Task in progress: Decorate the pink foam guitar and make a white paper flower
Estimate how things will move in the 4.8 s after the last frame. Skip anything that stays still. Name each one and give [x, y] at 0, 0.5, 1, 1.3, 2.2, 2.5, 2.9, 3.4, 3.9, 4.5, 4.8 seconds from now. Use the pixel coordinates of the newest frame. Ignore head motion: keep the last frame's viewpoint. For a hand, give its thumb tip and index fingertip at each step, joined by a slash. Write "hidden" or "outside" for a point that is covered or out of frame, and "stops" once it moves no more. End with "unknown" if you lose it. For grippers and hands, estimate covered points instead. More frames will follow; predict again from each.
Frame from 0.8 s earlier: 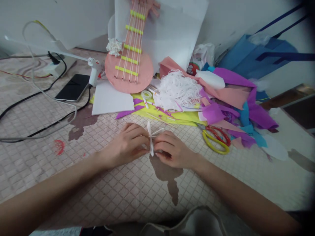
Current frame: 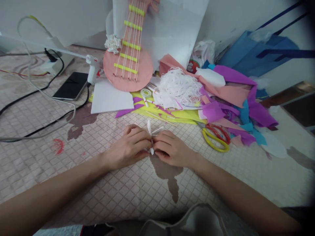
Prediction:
thin wooden stick: [160, 117] [160, 117] [162, 119] [166, 116] [156, 137] [155, 143] [155, 145] [154, 145] [155, 146] [157, 151] [155, 151]
left hand: [149, 151]/[150, 149] [149, 148]/[150, 149] [150, 151]/[152, 149] [151, 154]/[152, 149] [148, 150]/[146, 141] [150, 154]/[151, 151] [149, 153]/[151, 151] [149, 150]/[152, 151] [148, 150]/[152, 153] [148, 150]/[151, 152] [148, 149]/[150, 151]
right hand: [157, 151]/[155, 152] [157, 150]/[155, 152] [171, 125]/[169, 124] [175, 121]/[173, 121] [167, 141]/[161, 139] [163, 147]/[157, 145] [163, 148]/[158, 147] [163, 147]/[157, 145] [163, 148]/[158, 147] [162, 149]/[158, 149] [158, 150]/[155, 150]

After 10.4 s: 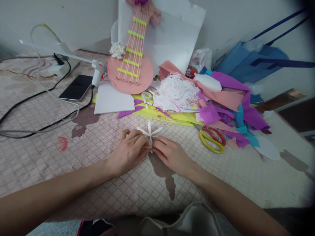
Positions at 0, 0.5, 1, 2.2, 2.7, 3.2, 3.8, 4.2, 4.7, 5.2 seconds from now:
white paper flower: [150, 136] [150, 136] [150, 137] [150, 139] stops
left hand: [148, 146]/[146, 148] [148, 148]/[150, 148] [148, 148]/[149, 148] [148, 146]/[148, 146] [147, 146]/[148, 145] [147, 146]/[147, 146] [147, 148]/[150, 148] [150, 154]/[150, 156] [148, 145]/[148, 144] [147, 145]/[146, 146]

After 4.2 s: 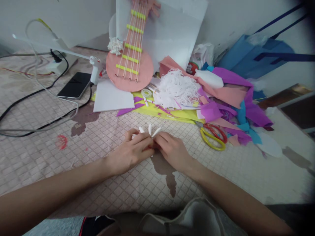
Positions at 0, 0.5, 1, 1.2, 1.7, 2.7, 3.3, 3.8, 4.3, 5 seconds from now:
left hand: [151, 152]/[151, 153] [148, 143]/[148, 142] [147, 143]/[147, 144] [145, 143]/[145, 145] [147, 143]/[146, 145] [145, 144]/[146, 145] [149, 144]/[146, 144] stops
right hand: [158, 143]/[155, 146] [156, 143]/[156, 146] [154, 144]/[155, 146] [154, 144]/[154, 147] [152, 143]/[151, 146] [153, 146]/[153, 149] [152, 143]/[151, 143] [151, 142]/[153, 146] [155, 143]/[151, 144] [155, 143]/[154, 147]

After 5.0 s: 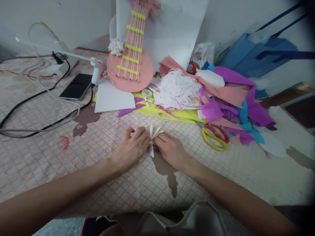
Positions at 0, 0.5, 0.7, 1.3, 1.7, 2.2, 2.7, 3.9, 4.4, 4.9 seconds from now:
thin wooden stick: hidden hidden hidden hidden hidden hidden [156, 147] [160, 147] [160, 153] [160, 153]
left hand: [149, 143]/[147, 144] [149, 144]/[147, 144] [150, 143]/[147, 145] [150, 144]/[149, 144] [148, 144]/[145, 146] [149, 143]/[147, 145] [148, 143]/[148, 142] [148, 158]/[150, 152] [149, 156]/[150, 152] [149, 153]/[151, 153]
right hand: [156, 143]/[155, 147] [155, 144]/[154, 144] [154, 144]/[154, 146] [154, 143]/[154, 143] [154, 145]/[153, 147] [155, 144]/[154, 142] [159, 143]/[158, 144] [169, 148]/[170, 150] [166, 154]/[167, 157] [166, 154]/[166, 157]

